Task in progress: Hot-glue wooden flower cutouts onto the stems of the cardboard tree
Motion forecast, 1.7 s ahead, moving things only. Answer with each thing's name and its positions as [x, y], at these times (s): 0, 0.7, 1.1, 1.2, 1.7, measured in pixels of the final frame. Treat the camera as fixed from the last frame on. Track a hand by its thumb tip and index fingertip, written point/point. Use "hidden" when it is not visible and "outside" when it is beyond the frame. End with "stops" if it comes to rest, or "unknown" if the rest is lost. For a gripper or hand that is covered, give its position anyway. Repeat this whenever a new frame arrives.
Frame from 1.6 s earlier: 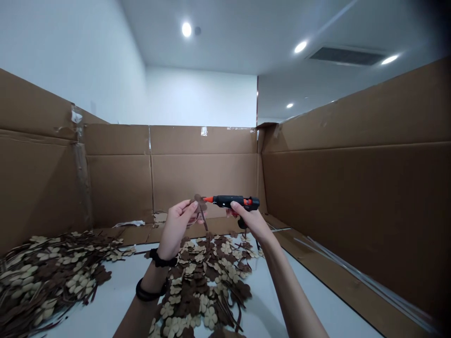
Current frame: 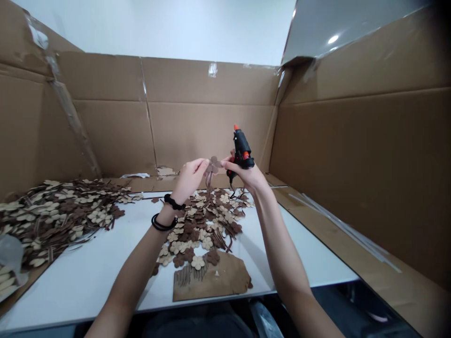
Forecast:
left hand: [208, 157]/[213, 166] [196, 192]/[193, 194] [207, 166]/[201, 173] [207, 164]/[201, 171] [208, 164]/[202, 169]

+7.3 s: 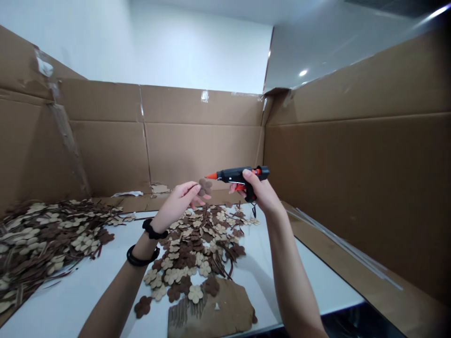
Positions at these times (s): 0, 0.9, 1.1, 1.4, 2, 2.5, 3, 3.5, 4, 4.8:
black and orange hot glue gun: [241, 177] [237, 179] [237, 179] [241, 171] [232, 172] [233, 170] [233, 172] [232, 172] [235, 169] [230, 171]
left hand: [204, 185]/[208, 192] [202, 182]/[205, 185] [203, 182]/[207, 185] [198, 182]/[203, 186] [206, 189]/[208, 195] [200, 189]/[208, 197] [196, 223]/[194, 220] [192, 223]/[193, 223] [199, 205]/[196, 206] [197, 193]/[194, 194]
right hand: [241, 170]/[234, 189] [237, 169]/[240, 193] [237, 169]/[240, 191] [235, 169]/[239, 183] [215, 185]/[221, 177] [217, 184]/[223, 180] [216, 186]/[221, 181] [215, 186]/[220, 179] [219, 180]/[224, 178] [214, 181]/[221, 179]

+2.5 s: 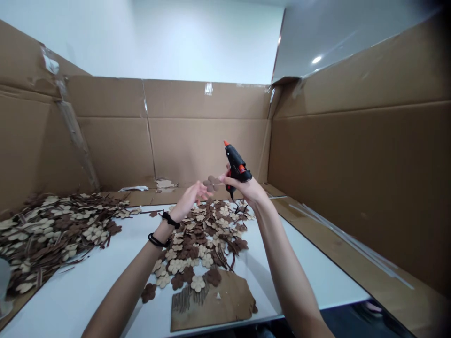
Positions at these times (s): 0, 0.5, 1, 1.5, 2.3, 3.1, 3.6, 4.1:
black and orange hot glue gun: [236, 164] [236, 166] [235, 166] [238, 163] [233, 165] [233, 164] [228, 165] [225, 167]
brown flower cutout: [212, 183] [210, 184] [210, 185] [211, 179] [209, 180] [209, 179] [205, 177] [202, 180]
brown flower cutout: hidden hidden hidden hidden [201, 189] [201, 180] stops
left hand: [203, 184]/[211, 191] [199, 217]/[197, 214] [195, 216]/[196, 217] [202, 199]/[199, 200] [200, 187]/[196, 188] [199, 181]/[191, 185] [205, 182]/[201, 186] [200, 178]/[196, 184]
right hand: [219, 178]/[226, 174] [218, 180]/[223, 175] [217, 180]/[222, 173] [221, 174]/[226, 172] [217, 176]/[224, 173] [214, 175]/[222, 173] [211, 175]/[217, 172] [207, 178]/[214, 173]

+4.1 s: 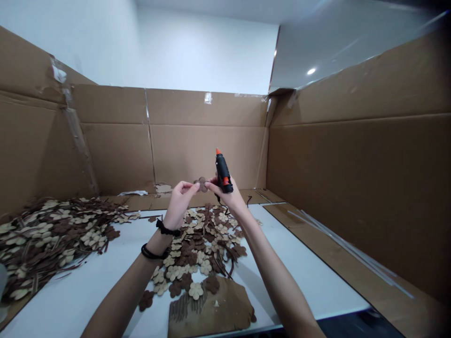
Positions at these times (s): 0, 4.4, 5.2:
black and orange hot glue gun: [223, 173] [250, 164] [237, 175]
right hand: [206, 183]/[213, 178] [230, 172]/[237, 170] [238, 168]/[227, 186]

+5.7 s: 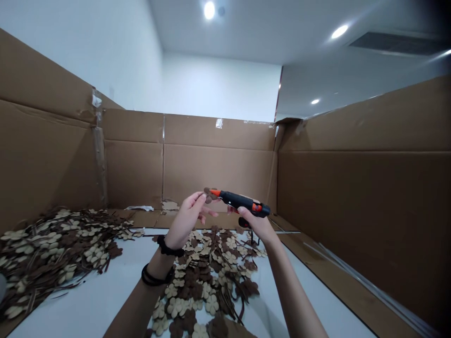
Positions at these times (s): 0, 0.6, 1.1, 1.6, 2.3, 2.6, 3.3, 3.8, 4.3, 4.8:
black and orange hot glue gun: [242, 204] [240, 205] [237, 207] [228, 213] [238, 196] [238, 197] [240, 195] [240, 194] [233, 197] [229, 199]
brown flower cutout: [209, 194] [208, 195] [206, 196] [201, 196] [217, 204] [216, 205] [217, 202] [219, 200] [214, 202] [207, 202]
left hand: [209, 193]/[215, 195] [208, 193]/[214, 197] [206, 193]/[211, 198] [200, 192]/[204, 198] [213, 200]/[218, 206] [213, 200]/[217, 206] [196, 242]/[195, 243] [205, 199]/[202, 202] [210, 198]/[206, 204] [205, 198]/[201, 204]
right hand: [235, 205]/[231, 211] [233, 207]/[230, 214] [226, 213]/[233, 215] [230, 214]/[229, 216] [225, 200]/[224, 203] [224, 202]/[225, 204] [227, 200]/[228, 202] [228, 198]/[228, 199] [221, 201]/[221, 203] [215, 202]/[215, 202]

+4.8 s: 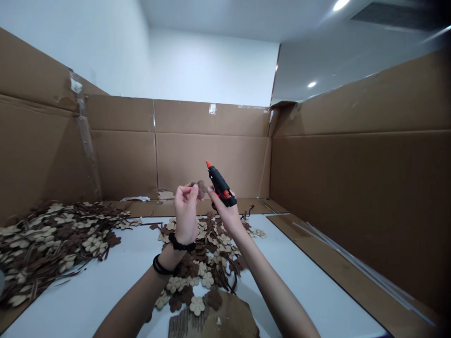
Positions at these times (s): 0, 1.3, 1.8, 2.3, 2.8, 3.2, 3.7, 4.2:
black and orange hot glue gun: [221, 186] [223, 185] [239, 179] [263, 172] [260, 171] [258, 171] [265, 171] [260, 170]
left hand: [197, 185]/[194, 192] [205, 189]/[205, 195] [196, 201]/[195, 206] [143, 188]/[156, 188] [181, 214]/[184, 215] [115, 209]/[114, 209] [64, 197]/[62, 195] [68, 223]/[66, 221]
right hand: [207, 189]/[208, 189] [208, 191]/[211, 193] [225, 184]/[225, 182] [246, 177]/[245, 175] [243, 178]/[246, 172] stops

